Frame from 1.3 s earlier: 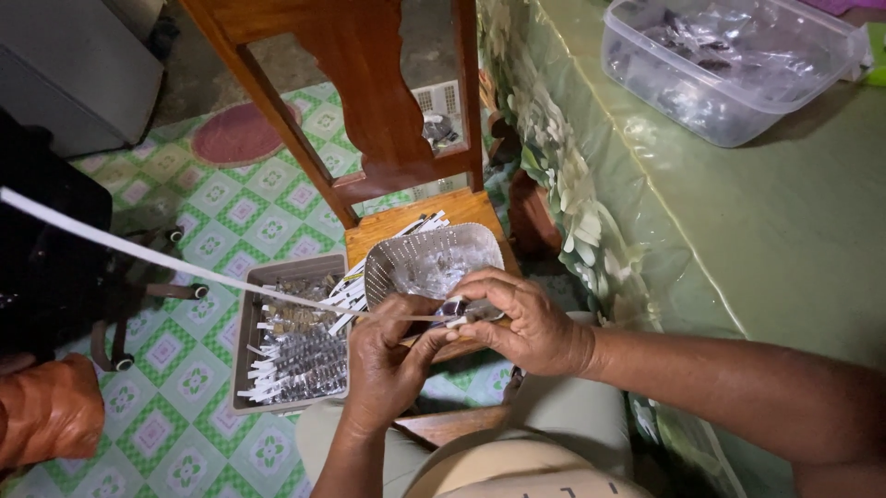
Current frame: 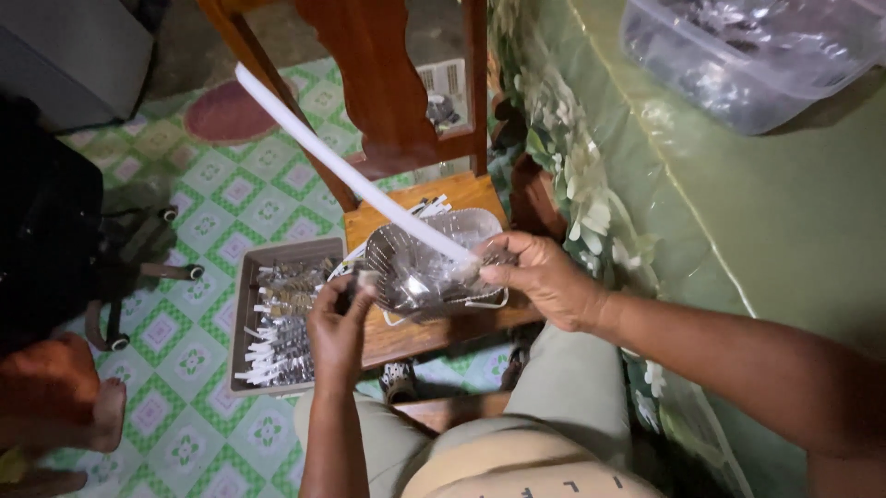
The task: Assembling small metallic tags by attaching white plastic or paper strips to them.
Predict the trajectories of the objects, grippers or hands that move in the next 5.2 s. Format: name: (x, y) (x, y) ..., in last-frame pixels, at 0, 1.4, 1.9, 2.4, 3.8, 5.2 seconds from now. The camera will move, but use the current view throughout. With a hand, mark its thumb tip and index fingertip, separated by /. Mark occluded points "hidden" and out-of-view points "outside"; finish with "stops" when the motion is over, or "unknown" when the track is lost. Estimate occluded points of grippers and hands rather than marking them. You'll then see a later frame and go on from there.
long white strip with attached packets: (354, 181) (436, 112) (435, 106) (452, 95) (465, 100) (433, 143)
small dark blue and metal stapler: (354, 288) (365, 309) (380, 296) (405, 275) hidden hidden
left hand: (378, 289)/(362, 284) (372, 328)/(363, 330) (407, 251)/(406, 246) (472, 250)/(463, 242) (428, 225)/(428, 221) (450, 258)/(444, 244)
right hand: (479, 275)/(474, 250) (488, 230)/(491, 211) (482, 215)/(488, 195) (492, 196)/(497, 176) (489, 194)/(488, 164) (469, 241)/(475, 236)

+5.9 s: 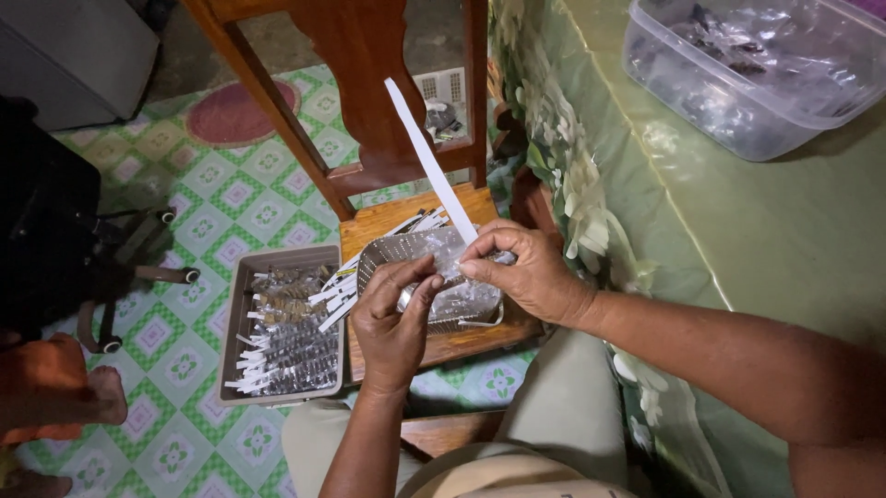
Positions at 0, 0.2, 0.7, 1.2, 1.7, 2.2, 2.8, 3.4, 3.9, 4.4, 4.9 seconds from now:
long white strip with attached packets: (429, 166) (420, 151) (413, 155) (422, 162) (404, 135) (409, 123) (353, 179) (347, 193) (312, 224) (326, 202) (346, 177)
small clear packet with dark contents: (435, 277) (433, 278) (430, 283) (436, 284) (434, 277) (436, 280) (442, 292) (449, 295) (454, 292) (414, 300) (444, 293)
left hand: (439, 276)/(427, 255) (439, 275)/(430, 259) (439, 275)/(432, 272) (439, 281)/(436, 270) (439, 279)/(431, 265) (434, 278)/(431, 277) (450, 292)/(447, 291) (450, 288)/(449, 289) (451, 295)/(447, 305) (404, 304)/(406, 302) (442, 289)/(441, 293)
right hand: (459, 268)/(462, 258) (457, 270)/(461, 260) (457, 270)/(457, 262) (458, 265)/(462, 258) (459, 264)/(462, 260) (458, 264)/(461, 255) (456, 289)/(457, 280) (459, 286)/(462, 286) (463, 286)/(473, 291) (465, 285)/(471, 289) (462, 283)/(468, 284)

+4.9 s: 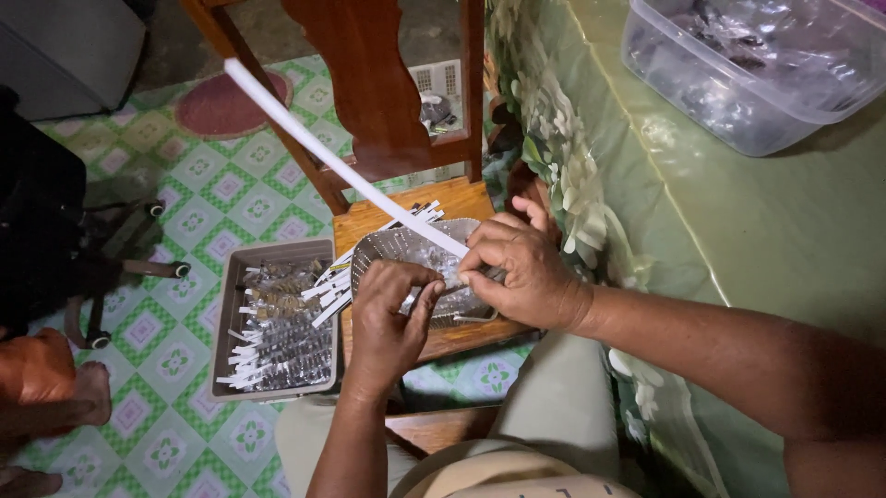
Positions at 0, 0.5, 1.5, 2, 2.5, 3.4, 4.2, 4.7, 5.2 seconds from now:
long white strip with attached packets: (339, 167) (359, 167) (398, 162) (421, 148) (449, 131) (363, 102) (349, 134) (356, 147) (344, 138)
small clear packet with dark contents: (440, 286) (440, 287) (461, 270) (470, 263) (422, 305) (448, 258) (445, 270) stops
left hand: (438, 282)/(438, 286) (436, 286)/(436, 290) (451, 289)/(440, 271) (453, 290)/(454, 270) (412, 307)/(403, 290) (429, 256)/(421, 263) (430, 257)/(424, 263) (421, 254)/(418, 261) (430, 257)/(426, 264)
right hand: (459, 276)/(464, 277) (457, 278)/(460, 276) (497, 250)/(487, 242) unknown

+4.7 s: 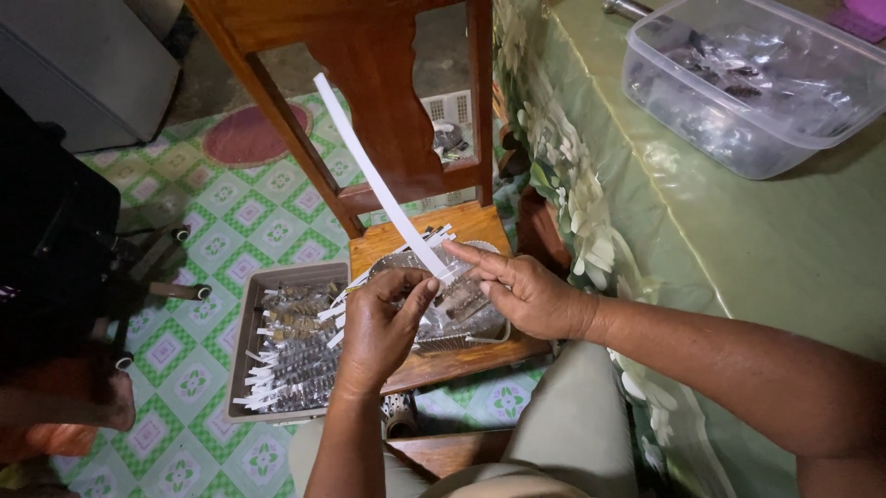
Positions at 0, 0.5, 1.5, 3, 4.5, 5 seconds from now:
long white strip with attached packets: (377, 183) (365, 175) (359, 176) (378, 175) (286, 227) (275, 241)
small dark blue and metal stapler: hidden hidden hidden (371, 355) (403, 315) (424, 305)
left hand: (435, 282)/(433, 288) (444, 285)/(440, 291) (452, 286)/(444, 300) (380, 353)/(366, 352) (422, 328)/(405, 297) (437, 321)/(420, 293)
right hand: (483, 282)/(441, 237) (480, 283)/(436, 236) (465, 292)/(461, 280) (477, 281)/(473, 269) (476, 299)/(472, 292) (474, 299)/(474, 294)

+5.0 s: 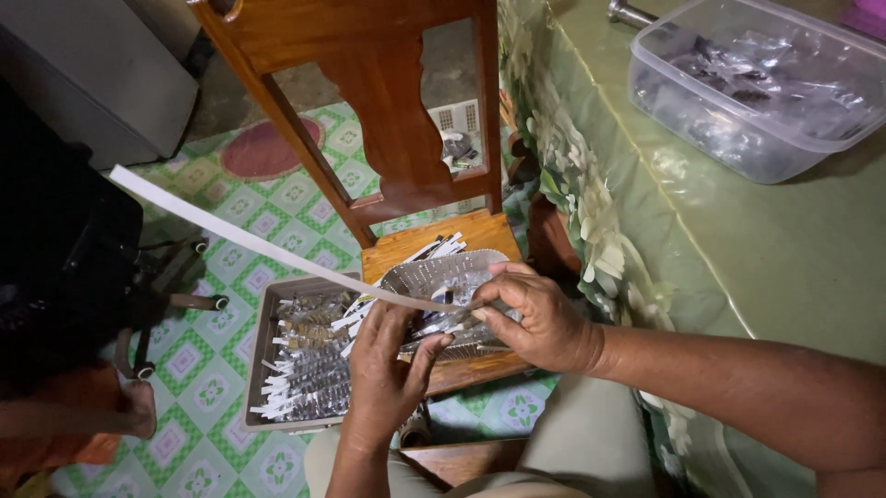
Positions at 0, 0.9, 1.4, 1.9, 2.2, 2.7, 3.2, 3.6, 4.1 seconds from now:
long white strip with attached packets: (284, 257) (258, 331) (241, 380) (252, 324) (255, 288) (280, 267) (295, 269) (300, 266) (329, 226)
small dark blue and metal stapler: (431, 317) (441, 315) (439, 320) (438, 322) (441, 323) (447, 328) (456, 331) (452, 334) (434, 317)
left hand: (443, 334)/(425, 306) (452, 336)/(436, 306) (449, 337)/(436, 310) (447, 339)/(437, 321) (448, 339)/(438, 324) (454, 344)/(442, 329) (454, 344)/(449, 333) (456, 339)/(449, 334) (446, 329)/(435, 309)
right hand: (479, 311)/(479, 307) (479, 317)/(472, 314) (477, 320)/(468, 314) (476, 323)/(467, 317) (477, 321)/(470, 320) (465, 357)/(452, 286) (461, 355)/(458, 323) (462, 345)/(458, 321) (480, 316)/(462, 280)

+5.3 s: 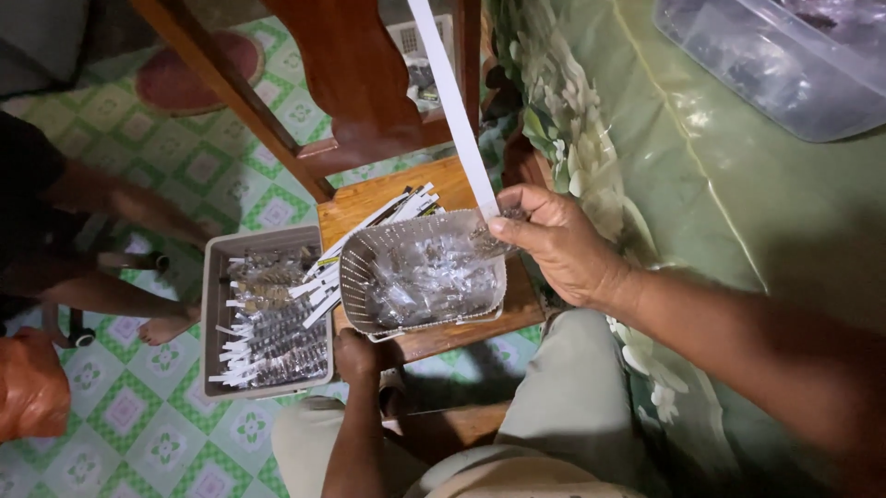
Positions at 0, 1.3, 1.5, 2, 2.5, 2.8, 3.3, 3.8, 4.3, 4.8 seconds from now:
long white strip with attached packets: (451, 104) (455, 101) (452, 101) (447, 96) (448, 96) (446, 92) (445, 95) (352, 94) (352, 129) (325, 130)
small clear packet with dark contents: hidden hidden hidden hidden hidden (447, 252) (449, 262) (452, 279) stops
left hand: (362, 335)/(358, 339) (449, 248)/(444, 244) (450, 248)/(447, 244) (454, 257)/(451, 247) (451, 252)/(451, 248) (452, 248)/(450, 243) (426, 254)/(427, 254) (426, 277)/(429, 277) (428, 271)/(429, 271) (416, 256)/(417, 250)
right hand: (488, 226)/(486, 205) (488, 215)/(489, 189) (488, 214)/(488, 188) (488, 215)/(486, 190) (489, 215)/(486, 190) (487, 214)/(485, 188) (487, 212)/(486, 186) (473, 241)/(465, 208) (480, 246)/(456, 241) (472, 263)/(442, 221)

